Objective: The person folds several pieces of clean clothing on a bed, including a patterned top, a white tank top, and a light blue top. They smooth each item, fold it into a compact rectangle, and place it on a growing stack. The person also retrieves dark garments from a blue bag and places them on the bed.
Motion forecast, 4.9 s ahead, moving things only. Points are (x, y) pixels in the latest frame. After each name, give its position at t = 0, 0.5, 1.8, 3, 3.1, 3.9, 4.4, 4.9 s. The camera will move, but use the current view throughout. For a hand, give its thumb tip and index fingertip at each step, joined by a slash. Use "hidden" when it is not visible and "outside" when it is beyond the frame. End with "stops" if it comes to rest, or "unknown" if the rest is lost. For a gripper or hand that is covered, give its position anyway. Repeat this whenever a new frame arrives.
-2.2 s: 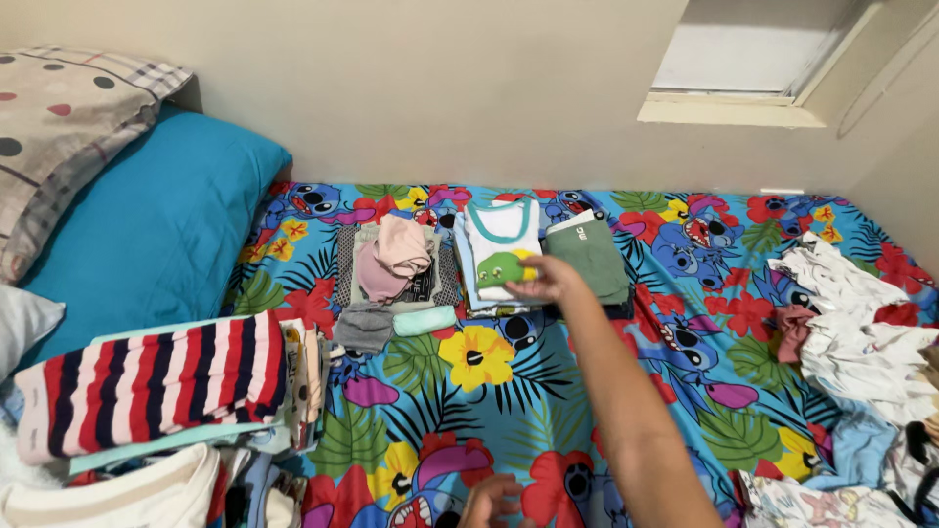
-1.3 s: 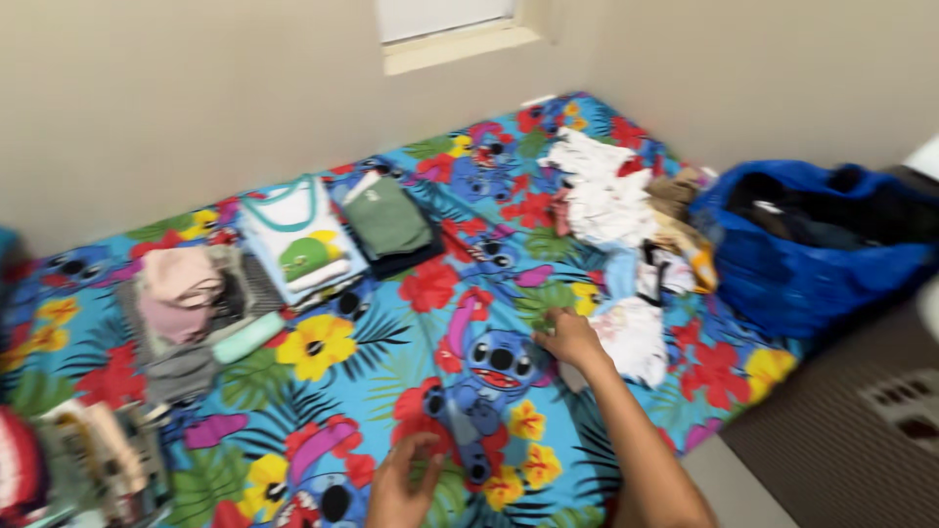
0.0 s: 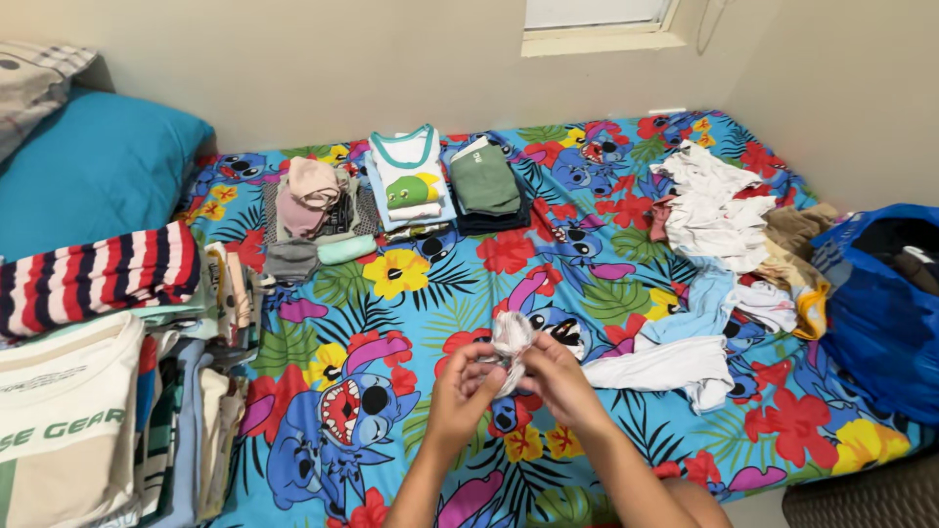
white cartoon-print tank top with black trim: (511, 349) (494, 361) (496, 359) (493, 396) (502, 385) (504, 400) (486, 393) (498, 401)
left hand: (500, 374)/(494, 349) (485, 379)/(464, 333) (439, 364)/(437, 346) (474, 385)/(472, 360) (486, 400)/(469, 370) (502, 405)/(477, 341) (451, 371)/(458, 357) (458, 384)/(452, 361)
right hand: (525, 352)/(514, 336) (505, 381)/(504, 338) (554, 336)/(536, 332) (533, 374)/(529, 338) (541, 370)/(532, 342) (510, 402)/(508, 348) (530, 392)/(528, 336) (515, 385)/(501, 365)

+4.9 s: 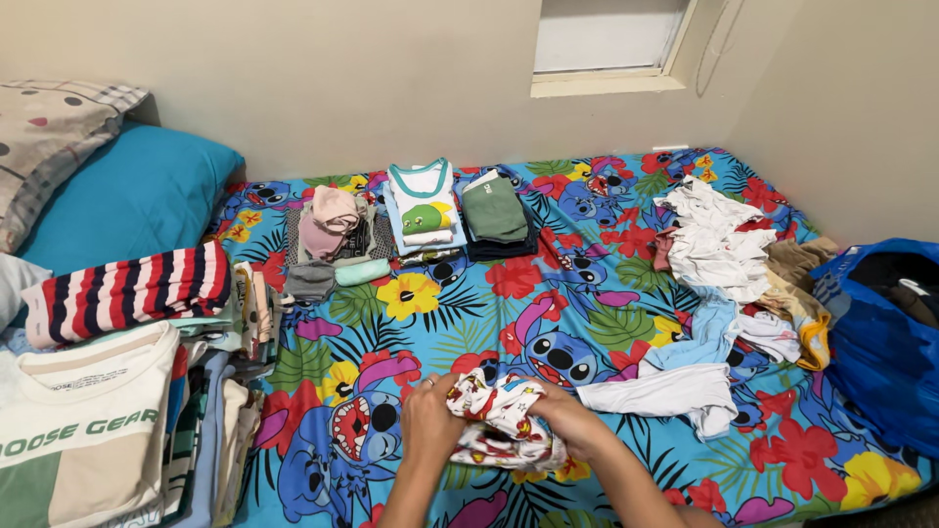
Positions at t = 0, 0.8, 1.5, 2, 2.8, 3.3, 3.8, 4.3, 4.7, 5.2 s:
white cartoon-print tank top with black trim: (503, 419) (477, 428) (533, 413) (497, 393) (487, 416) (497, 395) (482, 483) (487, 484) (521, 455) (512, 410)
left hand: (465, 402)/(460, 379) (427, 441)/(443, 408) (509, 437)/(507, 393) (409, 366)/(421, 347) (403, 391)/(399, 351) (397, 426)/(417, 394) (432, 406)/(438, 396) (459, 414)/(461, 395) (481, 448)/(440, 477) (427, 385)/(436, 383)
right hand: (521, 405)/(507, 385) (505, 396)/(493, 404) (537, 385)/(514, 375) (562, 363)/(552, 349) (552, 371)/(541, 364) (571, 411)/(573, 343) (558, 386)/(575, 351) (529, 401)/(508, 386) (580, 382)/(558, 356) (587, 358)/(586, 350)

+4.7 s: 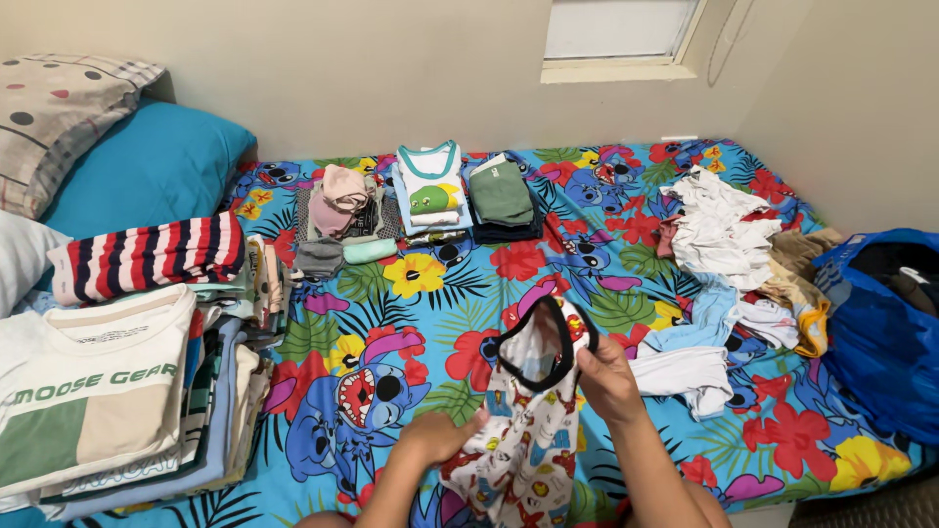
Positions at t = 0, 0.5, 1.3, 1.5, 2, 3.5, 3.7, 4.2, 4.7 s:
white cartoon-print tank top with black trim: (524, 422) (517, 380) (459, 422) (456, 407) (497, 362) (475, 371) (474, 343) (470, 349) (473, 386)
left hand: (486, 417)/(446, 444) (435, 356)/(444, 355) (422, 369)/(417, 347) (413, 360)/(412, 340) (402, 344)/(395, 335) (371, 320)/(366, 299) (392, 287)/(393, 270) (393, 410)/(404, 404) (406, 460)/(408, 450)
right hand: (583, 352)/(563, 327) (591, 331)/(590, 324) (481, 399)/(469, 403) (491, 383)/(483, 370) (561, 340)/(562, 297) (588, 352)/(580, 333) (566, 291)/(565, 274) (556, 390)/(542, 377) (569, 361)/(563, 342)

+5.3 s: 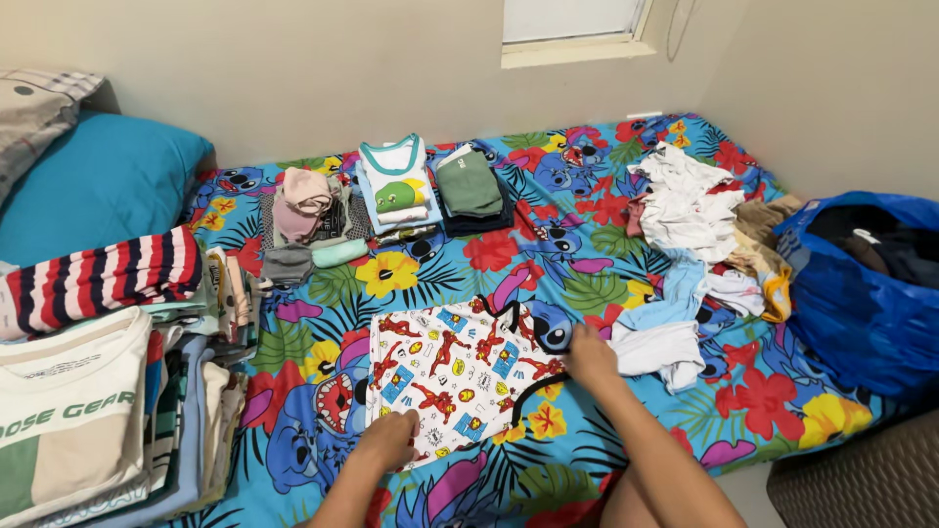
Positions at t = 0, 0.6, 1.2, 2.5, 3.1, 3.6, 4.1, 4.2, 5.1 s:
left hand: (415, 457)/(411, 434) (389, 462)/(387, 433) (392, 451)/(367, 415) (396, 450)/(398, 436) (401, 402)/(393, 401) (396, 412)/(391, 406) (393, 413)/(379, 404) (388, 409)/(375, 391) (412, 420)/(414, 389)
right hand: (565, 357)/(574, 337) (511, 429)/(525, 410) (511, 432)/(534, 439) (538, 419)/(527, 408) (529, 410)/(533, 370) (550, 388)/(548, 371) (511, 382)/(522, 376) (506, 379)/(513, 352) (513, 398)/(495, 373)

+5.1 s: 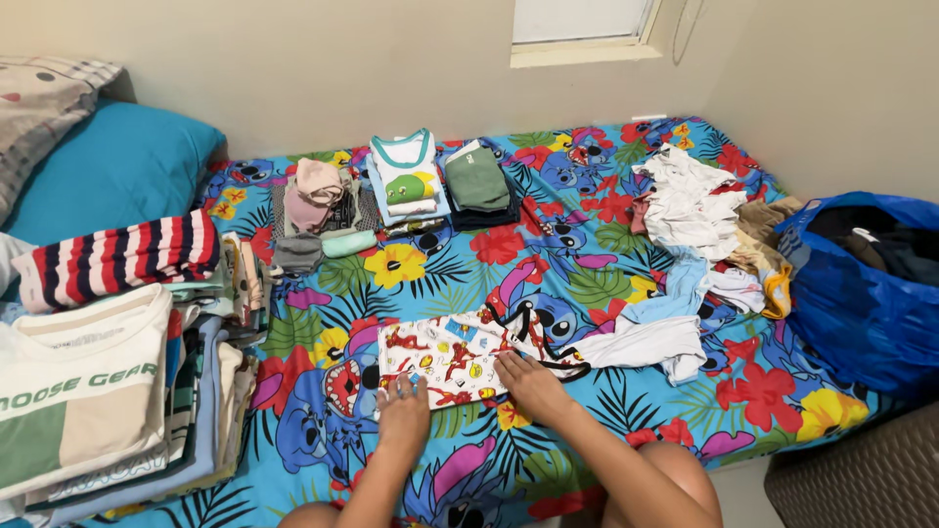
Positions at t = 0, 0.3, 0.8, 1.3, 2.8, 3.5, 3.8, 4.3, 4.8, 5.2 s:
white cartoon-print tank top with black trim: (462, 359) (464, 410) (457, 410) (453, 403) (476, 408) (478, 400) (475, 405) stops
left hand: (417, 408)/(419, 378) (417, 482)/(422, 434) (389, 375)/(381, 364) (400, 375)/(387, 348) (447, 410)/(449, 399) (471, 409)/(488, 377) (494, 391)/(503, 373) (500, 410)/(514, 388) (460, 402)/(462, 381) (454, 406)/(461, 388)
right hand: (516, 388)/(498, 363) (523, 443)/(503, 420) (484, 341)/(499, 347) (483, 346)/(488, 326) (547, 352)/(524, 337) (566, 365)/(550, 344) (565, 358)/(556, 346) (573, 361)/(562, 349) (557, 351)/(581, 352) (560, 334)/(566, 349)

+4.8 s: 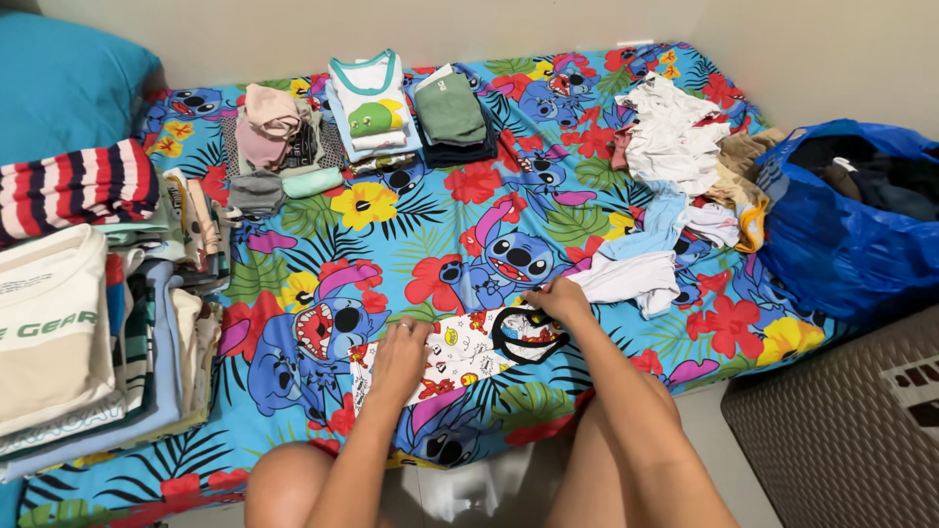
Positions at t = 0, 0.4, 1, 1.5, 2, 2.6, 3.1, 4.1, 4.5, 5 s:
white cartoon-print tank top with black trim: (452, 353) (449, 356) (444, 359) (446, 360) (436, 365) (400, 361) (430, 350) (440, 348) stops
left hand: (428, 351)/(429, 330) (421, 355)/(428, 338) (426, 361)/(431, 342) (391, 363)/(364, 342) (372, 382)/(331, 389) (291, 369)/(263, 372) (453, 336)/(434, 335) (443, 354)/(431, 319) (414, 343)/(382, 325) (431, 337)/(415, 338)
right hand: (527, 297)/(550, 297) (530, 280)/(536, 294) (501, 293)/(501, 269) (485, 349)/(482, 314) (504, 313)/(528, 282) (515, 302)/(518, 295) (491, 300)/(467, 312) (442, 352)/(442, 314) (463, 345)/(468, 309) (453, 333)/(454, 326)

